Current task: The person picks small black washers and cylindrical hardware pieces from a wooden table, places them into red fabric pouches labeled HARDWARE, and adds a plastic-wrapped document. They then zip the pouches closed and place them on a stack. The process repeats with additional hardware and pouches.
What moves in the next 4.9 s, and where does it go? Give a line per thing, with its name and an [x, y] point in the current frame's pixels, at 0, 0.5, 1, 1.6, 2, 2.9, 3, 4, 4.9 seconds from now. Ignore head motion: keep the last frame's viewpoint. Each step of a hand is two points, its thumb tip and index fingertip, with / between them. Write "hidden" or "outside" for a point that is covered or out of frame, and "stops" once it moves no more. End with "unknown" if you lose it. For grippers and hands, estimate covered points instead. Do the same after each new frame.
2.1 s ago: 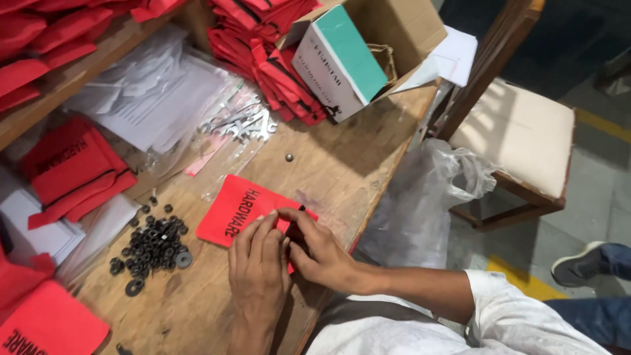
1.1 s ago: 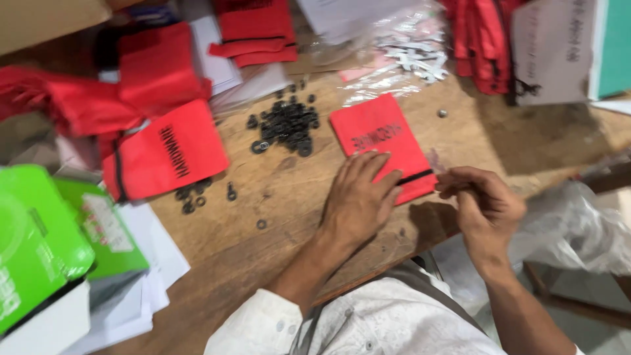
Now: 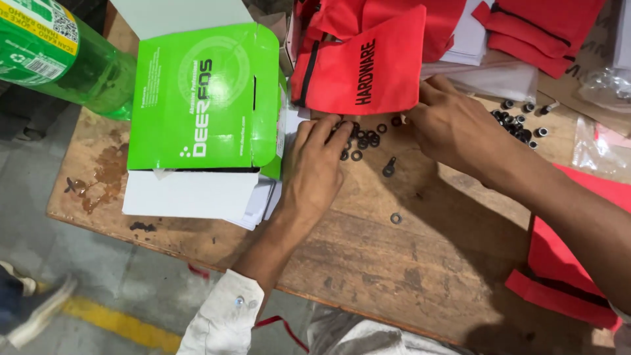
red HARDWARE zip pouch: [360, 69] [360, 43] [372, 75] [371, 103] stops
handful of small black washers: [363, 140] [363, 140] [363, 140] [363, 140] [363, 140] [350, 223] [351, 226] [350, 216] [361, 216]
left hand: [332, 155]/[347, 124] [326, 134]/[328, 88] [331, 155]/[340, 118] [328, 212]/[322, 193] [328, 202]/[318, 199] [303, 223]/[347, 203] [300, 227]/[345, 205] [284, 229]/[331, 204] [291, 222]/[344, 200]
right hand: [431, 124]/[406, 119] [390, 89]/[372, 77] [378, 150]/[352, 135] [382, 176]/[367, 166] [391, 162]/[382, 151] [367, 181]/[356, 163] [366, 179]/[355, 164] [366, 187]/[354, 172] [362, 205]/[352, 194]

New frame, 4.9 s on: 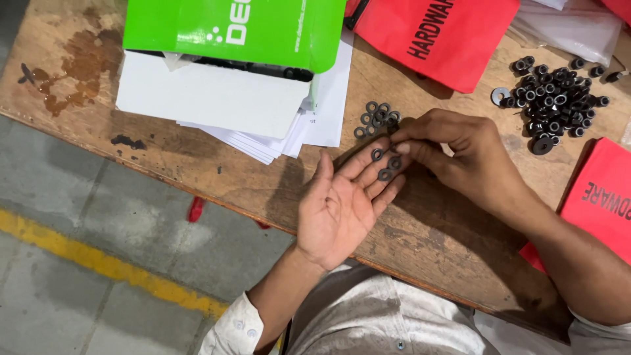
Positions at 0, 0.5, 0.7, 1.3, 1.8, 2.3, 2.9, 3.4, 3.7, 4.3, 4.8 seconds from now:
handful of small black washers: [385, 165] [384, 164] [375, 169] [373, 166] [372, 164] [374, 157] [369, 168] [373, 180] [373, 184] [382, 172] [375, 170]
left hand: [322, 151]/[387, 140] [321, 155]/[387, 141] [308, 162]/[376, 148] [305, 163]/[374, 146] [304, 163]/[370, 145] [305, 160]/[375, 143] [301, 165]/[370, 144] [314, 157]/[382, 144] [317, 157]/[387, 151] [312, 155]/[389, 146] [308, 153]/[385, 143]
right hand: [406, 150]/[397, 135] [425, 121]/[418, 99] [403, 135]/[398, 108] [394, 140]/[391, 113] [406, 132]/[404, 122] [375, 207]/[362, 186] [406, 149]/[394, 129] [387, 181]/[376, 164] [381, 184]/[364, 167] [427, 126]/[412, 109] [420, 181]/[388, 180]

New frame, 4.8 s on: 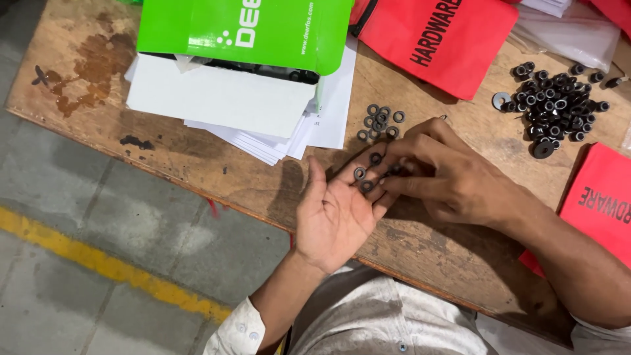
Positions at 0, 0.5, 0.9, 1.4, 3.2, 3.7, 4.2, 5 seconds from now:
handful of small black washers: [375, 173] [372, 170] [373, 169] [369, 172] [395, 162] [389, 160] [394, 161] [369, 169]
left hand: [309, 155]/[385, 145] [309, 157]/[382, 145] [307, 156]/[382, 143] [304, 162]/[378, 146] [333, 160]/[392, 151] [318, 150]/[392, 140] [331, 145]/[400, 147] [335, 167]/[374, 142]
right hand: [419, 183]/[388, 182] [412, 208]/[390, 186] [426, 185]/[396, 181] [419, 130]/[409, 103] unknown

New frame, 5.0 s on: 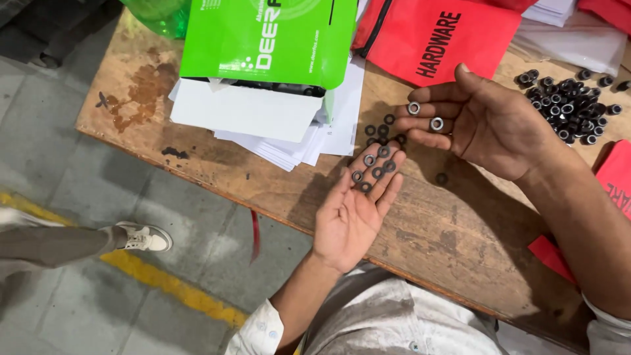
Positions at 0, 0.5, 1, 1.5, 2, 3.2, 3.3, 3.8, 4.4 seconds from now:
handful of small black washers: [374, 169] [376, 172] [378, 167] [378, 170] [380, 173] [372, 170] [373, 172] [389, 173] [540, 168]
left hand: [343, 168]/[377, 145] [355, 182]/[378, 147] [371, 193]/[378, 149] [374, 184]/[379, 151] [364, 171]/[378, 155] [335, 165]/[373, 146] [335, 166]/[374, 147] [369, 151]/[383, 151] [503, 136]/[558, 144]
right hand: [464, 65]/[418, 94] [458, 72]/[417, 98] [450, 77]/[413, 97] [447, 81]/[415, 99] [446, 85]/[415, 98] [441, 88]/[413, 102] [444, 84]/[411, 105] [433, 136]/[391, 159] outside/[590, 136]

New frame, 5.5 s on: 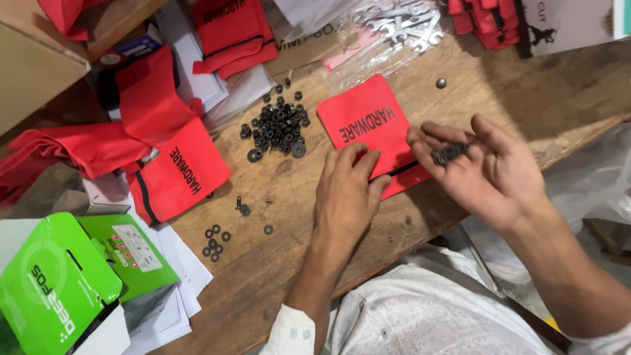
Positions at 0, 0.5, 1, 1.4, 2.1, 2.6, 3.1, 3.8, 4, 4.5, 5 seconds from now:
red HARDWARE zip pouch: [373, 133] [360, 131] [364, 128] [363, 127] [367, 126] [363, 134] [372, 148] stops
handful of small black washers: [448, 154] [421, 160] [423, 146] hidden hidden hidden hidden hidden hidden hidden hidden
handful of black cylindrical nuts: hidden hidden hidden hidden hidden hidden hidden [226, 140] [219, 138] [234, 146] [199, 151]
left hand: [388, 177]/[376, 150] [399, 154]/[392, 147] [387, 128]/[383, 122] [382, 134]/[379, 130] [384, 140]/[380, 133] [379, 163]/[373, 156] [257, 129]/[247, 113] [233, 135]/[224, 138] [221, 138]/[217, 132] [244, 148]/[228, 135] [212, 134]/[212, 139]
right hand: [479, 116]/[429, 125] [452, 129]/[431, 133] [484, 85]/[409, 120] [468, 87]/[381, 117] [464, 87]/[387, 103] [450, 125]/[438, 111] [284, 124]/[258, 110] [283, 69]/[274, 64] [292, 67]/[281, 68] [293, 74]/[291, 73] [287, 47]/[279, 64]

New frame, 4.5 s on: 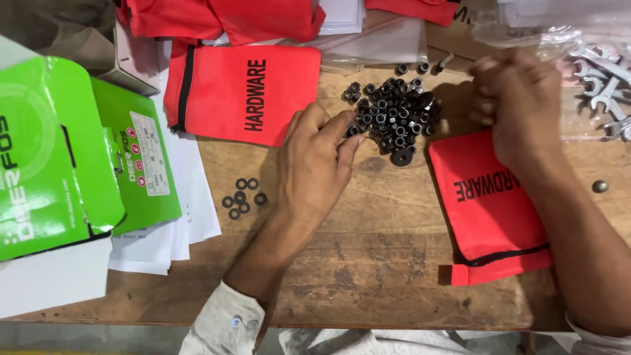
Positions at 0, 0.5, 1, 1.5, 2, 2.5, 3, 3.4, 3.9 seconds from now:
handful of black cylindrical nuts: [350, 131] [316, 123] [314, 141] [313, 133] [356, 99] [340, 102] [329, 103] [319, 104] [307, 105]
handful of black cylindrical nuts: [487, 87] [490, 82] [443, 104] hidden hidden hidden hidden hidden [512, 93]
left hand: [361, 140]/[351, 112] [347, 115]/[338, 116] [320, 116]/[331, 113] [336, 124]/[345, 120] [358, 107]/[360, 84] [345, 105]/[348, 99] [353, 110]/[356, 90] [355, 111]/[358, 86] [288, 88]/[321, 83]
right hand: [477, 83]/[475, 79] [513, 53]/[483, 69] [449, 110]/[440, 98] [477, 98]/[475, 91] [504, 102]/[490, 100] [502, 105]/[493, 104] [504, 103]/[494, 101] [508, 100]/[494, 97] [519, 74]/[500, 78]

